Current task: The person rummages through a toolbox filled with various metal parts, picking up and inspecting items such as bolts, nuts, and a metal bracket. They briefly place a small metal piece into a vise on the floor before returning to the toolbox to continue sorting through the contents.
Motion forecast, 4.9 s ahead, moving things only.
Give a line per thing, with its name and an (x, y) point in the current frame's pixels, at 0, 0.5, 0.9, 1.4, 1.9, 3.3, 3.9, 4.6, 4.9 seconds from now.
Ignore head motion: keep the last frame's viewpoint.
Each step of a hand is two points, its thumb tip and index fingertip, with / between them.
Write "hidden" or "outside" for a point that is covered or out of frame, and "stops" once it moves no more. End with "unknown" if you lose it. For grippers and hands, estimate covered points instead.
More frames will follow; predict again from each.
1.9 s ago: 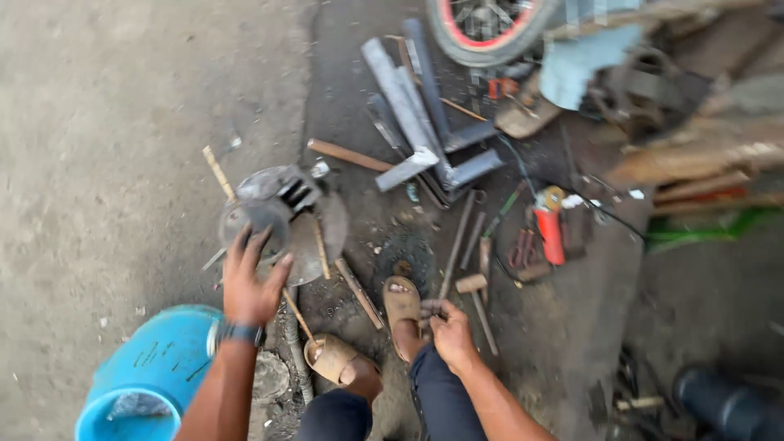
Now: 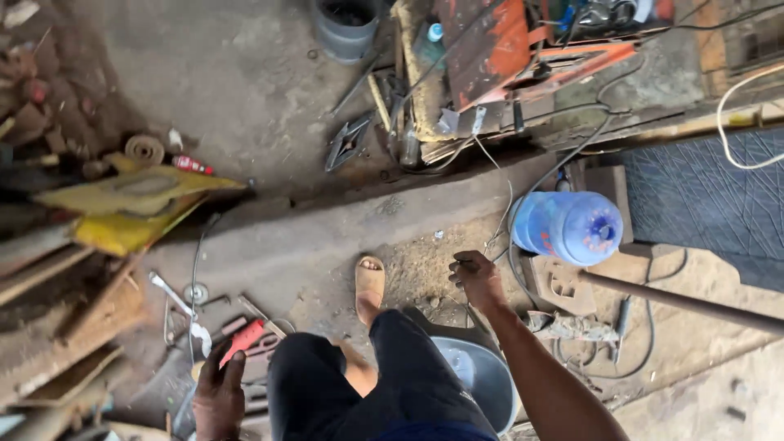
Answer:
small dark metal pin: (459, 263) (424, 301) (377, 175) (363, 64) outside hidden hidden hidden hidden
right hand: (456, 269)/(454, 261) (418, 296)/(420, 298) (373, 171)/(373, 166) (354, 61)/(359, 62) outside outside outside outside outside

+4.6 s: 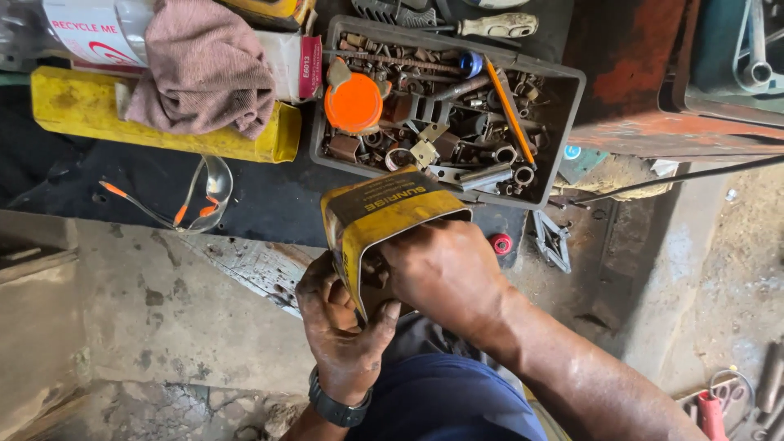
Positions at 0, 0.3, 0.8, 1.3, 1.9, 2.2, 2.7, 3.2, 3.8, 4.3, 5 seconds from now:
yellow square tin of bolts: (382, 230) (367, 248) (364, 246) (346, 243) (347, 239) (325, 234) (322, 219) (314, 196) stops
shiny steel tube: (486, 179) (486, 179) (486, 179) (486, 179) (486, 179) (484, 194) (487, 178) (449, 178) (432, 176) (413, 173) (405, 169)
left hand: (395, 308)/(335, 264) (377, 313)/(327, 273) (366, 300)/(325, 269) (343, 293)/(298, 272) (345, 292)/(314, 265) (312, 268)/(295, 256) (311, 246)/(289, 234) (301, 202)/(286, 186) (399, 178)/(404, 162) (411, 194)/(409, 167) (408, 170)/(403, 161)
right hand: (403, 255)/(387, 241) (375, 264)/(365, 255) (366, 250)/(366, 241) (442, 235)/(427, 234) (346, 272)/(341, 251) (473, 199)/(473, 170) (497, 200)/(505, 185) (463, 192)/(466, 181) (406, 187)/(413, 158) (413, 194)/(421, 164) (430, 222)/(466, 182)

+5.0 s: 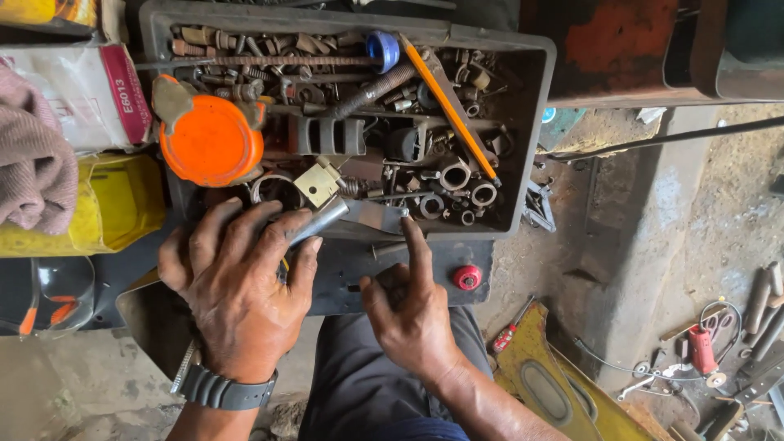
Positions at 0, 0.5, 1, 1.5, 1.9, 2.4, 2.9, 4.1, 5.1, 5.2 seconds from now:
shiny steel tube: (317, 220) (313, 215) (315, 213) (314, 212) (313, 210) (302, 216) (307, 215) (309, 214) (313, 211) (315, 211)
flat steel bracket with holes: (374, 216) (340, 223) stops
left hand: (317, 233)/(306, 219) (319, 233)/(310, 207) (311, 230)/(315, 203) (311, 233)/(313, 203) (309, 231)/(312, 204) (306, 238)/(308, 207) (308, 236)/(305, 208) stops
right hand: (367, 283)/(408, 218) (343, 296)/(366, 226) (350, 282)/(362, 222) (380, 267)/(408, 211) (396, 244)/(406, 205) (394, 180)/(417, 186) (395, 195)/(424, 186) (392, 250)/(395, 246) (359, 281)/(352, 263) (362, 287)/(352, 270)

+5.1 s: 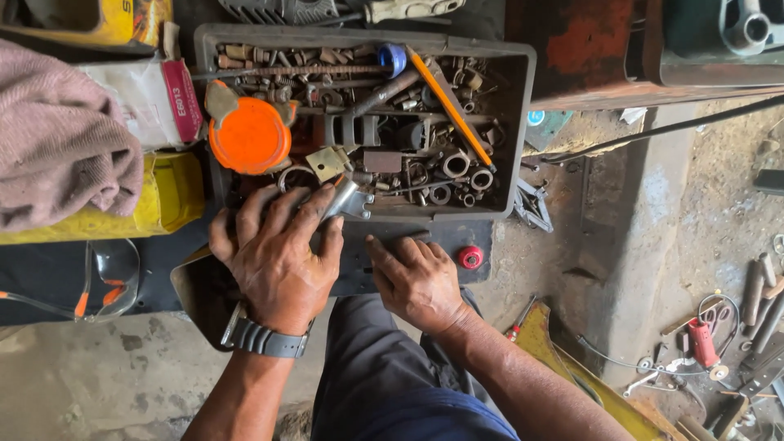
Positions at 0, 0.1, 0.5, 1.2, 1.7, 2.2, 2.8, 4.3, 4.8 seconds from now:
orange tape measure: (249, 135) (249, 135) (249, 135) (249, 135) (249, 135) (254, 138) outside outside outside
long rusty ribbed rod: (304, 70) (304, 70) (304, 70) (304, 70) (304, 70) (304, 70) (304, 70) (303, 102) (294, 97)
long dark bolt: (408, 238) (408, 238) (408, 238) hidden hidden (381, 275) (374, 266) (383, 221) (371, 182)
left hand: (335, 219)/(329, 191) (335, 218)/(329, 191) (332, 219)/(327, 194) (332, 220)/(319, 188) (276, 184)/(271, 150) (264, 170)/(279, 105) outside (259, 130)/(256, 116) (250, 145)/(252, 128)
right hand: (376, 260)/(370, 244) (379, 266)/(370, 250) (385, 264)/(387, 233) (354, 264)/(355, 224) (359, 275)/(351, 243) (406, 271)/(406, 250) (395, 270)/(396, 259) (404, 237)/(406, 233) (397, 210)/(403, 200)

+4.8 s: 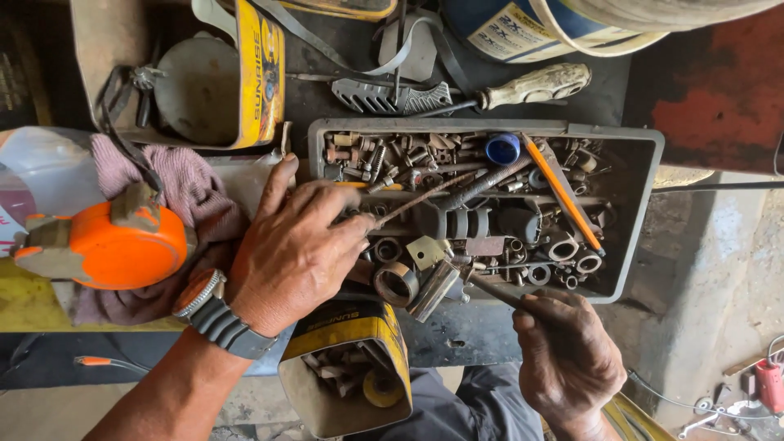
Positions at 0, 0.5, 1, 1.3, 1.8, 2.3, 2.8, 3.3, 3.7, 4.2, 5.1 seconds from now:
blue bottle cap: (502, 148) (502, 148) (502, 148) (498, 144) (614, 228) (605, 267) (583, 231) stops
long rusty ribbed rod: (420, 200) (411, 188) (408, 193) (408, 193) (408, 193) (421, 192) (427, 213) (511, 404) (614, 338) hidden hidden
long dark bolt: (500, 292) (484, 283) (461, 206) hidden hidden hidden hidden hidden hidden hidden hidden
shiny steel tube: (434, 290) (434, 290) (434, 290) (434, 290) (434, 290) (434, 290) (434, 290) (434, 290) (434, 290) (453, 297) hidden
left hand: (363, 237)/(366, 221) (362, 215)/(353, 201) (360, 206)/(354, 189) (358, 173)/(356, 167) (324, 201)/(325, 190) (333, 175)/(326, 189) (308, 217)/(311, 202) (420, 387)/(422, 352) (471, 377)/(463, 341) (520, 349)/(509, 319) (571, 247)/(597, 216)
right hand: (521, 316)/(528, 305) (502, 303)/(508, 295) (500, 224)/(504, 206) (501, 152)/(528, 145) (616, 220)/(637, 239) (611, 262)/(626, 276) (623, 263)/(626, 247) (579, 411)/(564, 384) (642, 377)/(635, 365) (581, 361)/(579, 347) (606, 295)/(589, 279)

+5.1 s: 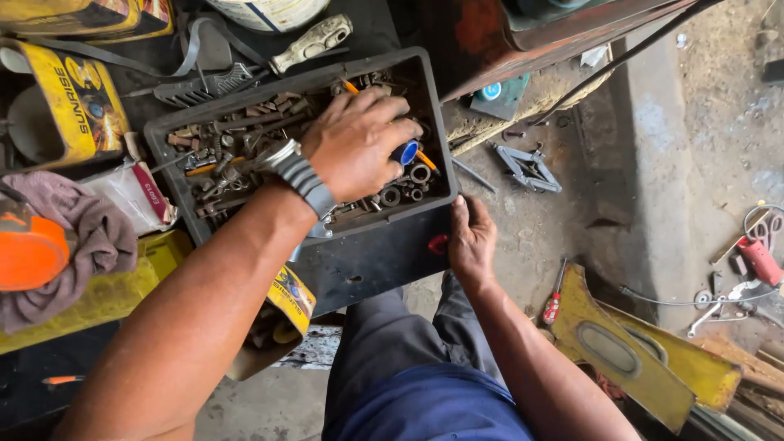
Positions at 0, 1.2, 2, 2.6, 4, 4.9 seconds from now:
shiny steel tube: hidden hidden hidden (242, 212) (249, 204) (249, 187)
flat steel bracket with holes: (320, 228) (320, 228) (283, 215) (250, 203) (253, 199) (226, 200)
left hand: (395, 163)/(409, 132) (307, 235)/(319, 229) (293, 235)/(302, 235) (228, 192)/(241, 182) (260, 214)/(260, 224) (224, 231)/(228, 234)
right hand: (458, 198)/(450, 191) (453, 196)/(445, 210) (457, 201)/(452, 217) (457, 199)/(447, 213) (453, 200)/(447, 222) (454, 201)/(450, 225)

